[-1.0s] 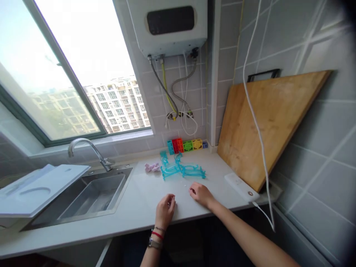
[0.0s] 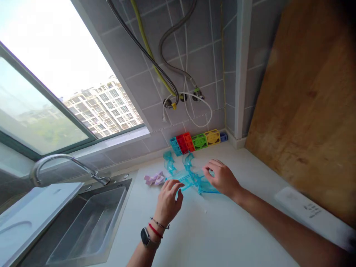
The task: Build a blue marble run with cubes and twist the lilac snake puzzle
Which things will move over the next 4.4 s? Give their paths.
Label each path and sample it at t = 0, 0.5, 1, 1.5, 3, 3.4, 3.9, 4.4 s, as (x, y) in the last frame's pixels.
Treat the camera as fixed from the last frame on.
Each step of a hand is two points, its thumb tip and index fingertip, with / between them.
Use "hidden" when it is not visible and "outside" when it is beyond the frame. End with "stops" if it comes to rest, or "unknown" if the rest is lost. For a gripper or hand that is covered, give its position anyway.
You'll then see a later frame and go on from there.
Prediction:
curved translucent blue track piece: (182, 182) (182, 185) (174, 186) (181, 194) (193, 194) (194, 194) (194, 194) (192, 190)
curved translucent blue track piece: (207, 180) (205, 179) (206, 166) (202, 181) (193, 179) (197, 179) (194, 179) (192, 180)
left hand: (178, 194)/(186, 190) (179, 196)/(182, 193) (178, 186)/(177, 186) (173, 180)/(184, 185) (192, 190)/(188, 187) (192, 190)/(188, 186) (193, 192)/(190, 186) (187, 187)/(185, 186)
right hand: (203, 170)/(201, 173) (206, 178)/(203, 172) (208, 168)/(207, 158) (201, 182)/(198, 172) (197, 181)/(193, 175) (199, 179)/(194, 174) (198, 181)/(194, 173) (197, 183)/(196, 172)

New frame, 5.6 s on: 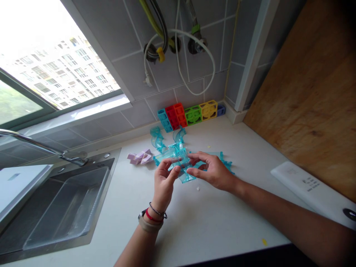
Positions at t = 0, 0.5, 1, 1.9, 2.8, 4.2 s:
curved translucent blue track piece: (184, 168) (208, 138) (212, 143) stops
curved translucent blue track piece: (184, 162) (208, 135) (212, 141) stops
long translucent blue track piece: hidden (207, 162) (207, 162) (200, 161) (185, 172) (180, 182)
long translucent blue track piece: hidden (207, 165) (207, 165) (201, 164) (204, 173) (196, 173)
left hand: (178, 167)/(176, 164) (189, 171)/(190, 171) (183, 168)/(186, 175) (177, 164)/(181, 171) (173, 161)/(182, 159) (171, 161)/(177, 161)
right hand: (188, 170)/(185, 157) (210, 138)/(212, 133) (202, 153)/(198, 146) (201, 168)/(197, 160) (194, 159)/(194, 153) (190, 163)/(189, 167)

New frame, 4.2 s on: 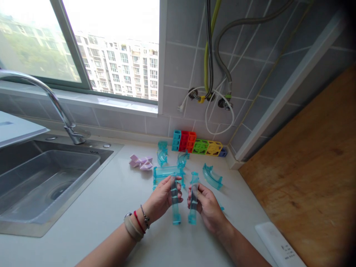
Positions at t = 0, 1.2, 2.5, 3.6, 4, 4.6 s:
long translucent blue track piece: (175, 201) (178, 205) (186, 198) (203, 178) (200, 181) (195, 182)
long translucent blue track piece: (194, 199) (183, 205) (188, 198) (204, 178) (202, 182) (196, 184)
left hand: (178, 177)/(180, 179) (179, 177)/(188, 185) (182, 179)/(188, 178) (187, 186)/(187, 193) (194, 206)/(195, 210) (187, 190)/(183, 177)
right hand: (194, 186)/(189, 190) (186, 192)/(187, 196) (192, 187)/(190, 191) (207, 180)/(204, 182) (205, 180)/(199, 180) (193, 186)/(192, 183)

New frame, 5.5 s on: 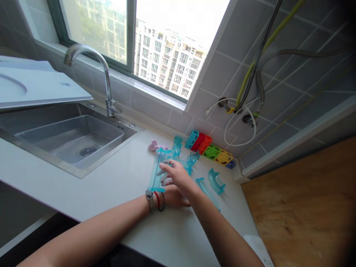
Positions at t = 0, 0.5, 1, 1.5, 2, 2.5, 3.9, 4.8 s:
long translucent blue track piece: (158, 171) (133, 174) stops
long translucent blue track piece: (159, 171) (135, 174) stops
short straight blue track piece: (178, 164) (178, 164) (178, 164) (179, 164) (201, 163) (209, 163) (202, 170) (205, 165)
long straight blue track piece: (179, 167) (179, 167) (179, 167) (179, 167) (179, 167) (179, 167) (182, 174) (188, 179)
left hand: (191, 196)/(191, 189) (187, 200)/(193, 198) unknown
right hand: (160, 165)/(161, 166) (135, 169)/(139, 176) (173, 161)/(173, 158) (182, 170)/(179, 163) (200, 160)/(200, 163) (207, 158)/(208, 162) (197, 160)/(199, 160) (195, 178)/(193, 175)

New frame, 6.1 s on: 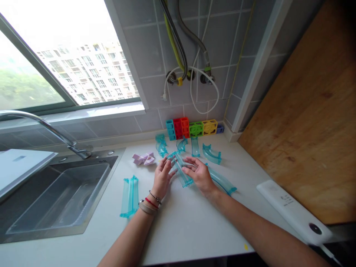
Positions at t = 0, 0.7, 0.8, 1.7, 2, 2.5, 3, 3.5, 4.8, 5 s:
long translucent blue track piece: (130, 197) (130, 197) (130, 197) (130, 197) (130, 197) (130, 197) (136, 188) (165, 169) (166, 176) (165, 176)
long translucent blue track piece: (131, 197) (131, 197) (131, 197) (131, 197) (131, 197) (131, 197) (138, 188) (166, 169) (167, 176) (167, 176)
long straight blue track piece: (179, 169) (175, 175) (173, 174) (176, 171) (176, 168) (174, 165) (177, 167) (179, 166) (178, 172) (177, 173)
long straight blue track piece: (182, 168) (177, 174) (175, 173) (177, 170) (178, 167) (176, 166) (178, 167) (180, 167) (179, 172) (179, 173)
left hand: (170, 161)/(170, 157) (167, 162)/(170, 157) (168, 163)/(170, 157) (181, 170)/(181, 166) (183, 172)/(180, 167) (148, 185)/(141, 177) (147, 183)/(135, 188) (169, 164)/(166, 158) (169, 170)/(167, 164) (169, 170)/(167, 165)
right hand: (183, 168)/(186, 159) (179, 176)/(180, 165) (178, 176)/(179, 166) (177, 180)/(178, 171) (178, 178)/(178, 169) (178, 174)/(179, 167) (181, 168)/(177, 168) (184, 168)/(182, 159) (182, 172)/(178, 163) (181, 172)/(178, 164)

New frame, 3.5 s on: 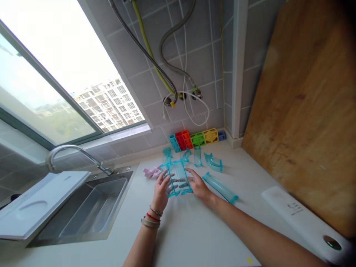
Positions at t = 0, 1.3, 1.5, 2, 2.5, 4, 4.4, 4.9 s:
long translucent blue track piece: (169, 180) (168, 186) (168, 187) (168, 188) (166, 187) (168, 189) stops
long translucent blue track piece: (170, 180) (169, 186) (169, 187) (169, 188) (167, 187) (169, 189) stops
long straight blue track piece: (181, 177) (180, 183) (179, 183) (180, 183) (180, 177) (179, 187) stops
long straight blue track piece: (182, 177) (181, 183) (180, 183) (181, 183) (181, 177) (180, 187) stops
left hand: (170, 176)/(169, 170) (170, 181)/(170, 176) (170, 181)/(170, 177) (170, 181)/(171, 176) (165, 179)/(166, 176) (169, 180)/(170, 175) stops
right hand: (184, 179)/(184, 170) (182, 182)/(180, 174) (182, 182)/(180, 175) (182, 182)/(180, 176) (182, 179)/(188, 181) (178, 188)/(184, 190) (178, 188)/(183, 190) (179, 189)/(182, 187)

